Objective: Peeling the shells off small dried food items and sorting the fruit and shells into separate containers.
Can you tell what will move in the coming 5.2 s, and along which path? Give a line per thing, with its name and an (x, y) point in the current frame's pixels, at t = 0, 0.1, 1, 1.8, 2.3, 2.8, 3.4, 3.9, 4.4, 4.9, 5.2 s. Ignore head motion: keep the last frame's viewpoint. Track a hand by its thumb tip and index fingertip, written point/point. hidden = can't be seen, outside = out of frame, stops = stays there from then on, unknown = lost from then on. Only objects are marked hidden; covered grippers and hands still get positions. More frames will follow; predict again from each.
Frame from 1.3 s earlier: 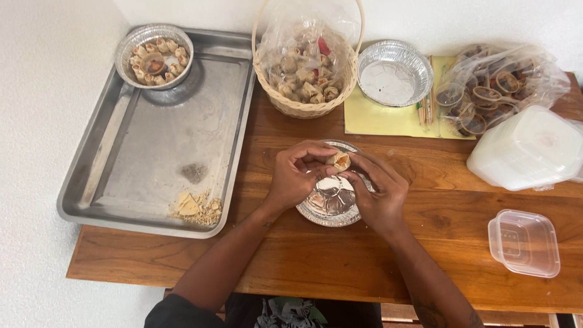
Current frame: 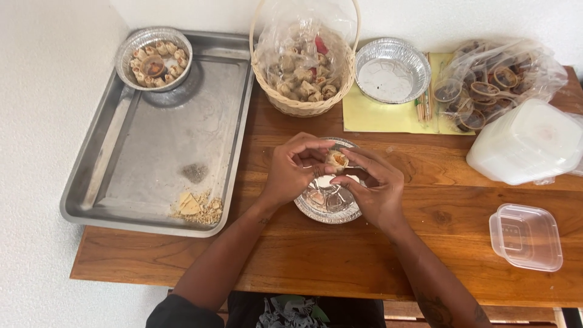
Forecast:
small dumpling with orange topping: (338, 160) (340, 162) (342, 163) (339, 161) (338, 158) (336, 158) (335, 150) (328, 147) (329, 151) stops
left hand: (336, 169)/(331, 142) (336, 169)/(333, 145) (338, 175)/(334, 153) (332, 167)/(329, 156) (332, 165)/(333, 147) (331, 163)/(331, 146) (332, 158)/(330, 139) (325, 156)/(324, 135) (323, 159)/(323, 142) (327, 164)/(326, 142) (327, 162)/(326, 141)
right hand: (332, 177)/(346, 149) (336, 174)/(349, 149) (340, 174)/(350, 147) (339, 172)/(345, 147) (336, 170)/(344, 144) (334, 168)/(338, 140) (341, 159)/(343, 138) (332, 156)/(334, 133) (333, 162)/(333, 145) stops

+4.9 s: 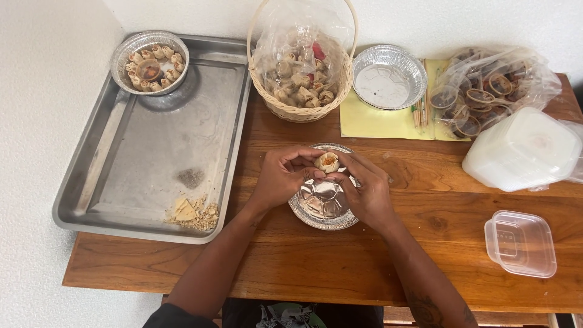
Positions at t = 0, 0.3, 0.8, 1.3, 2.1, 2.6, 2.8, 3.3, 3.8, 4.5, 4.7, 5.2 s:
small dumpling with orange topping: (328, 162) (330, 162) (330, 163) (331, 162) (349, 153) (333, 164) (331, 164) (332, 166) (340, 161) (349, 160) (346, 162) (336, 169)
left hand: (325, 172)/(324, 150) (325, 171)/(324, 149) (324, 172)/(322, 148) (324, 167)/(324, 149) (319, 160)/(312, 122) (330, 173)/(331, 153) (327, 170)/(330, 153) (329, 171)/(329, 153) (330, 171)/(327, 151) (319, 170)/(323, 162) (319, 180)/(326, 165) (319, 181)/(325, 166)
right hand: (328, 173)/(330, 151) (328, 172)/(329, 150) (328, 174)/(330, 150) (329, 174)/(338, 143) (339, 161)/(352, 144) (327, 172)/(336, 157) (324, 173)/(335, 157) (327, 175)/(334, 153) (336, 173)/(343, 152) (339, 164)/(348, 146) (335, 168)/(342, 146) (334, 180)/(338, 156)

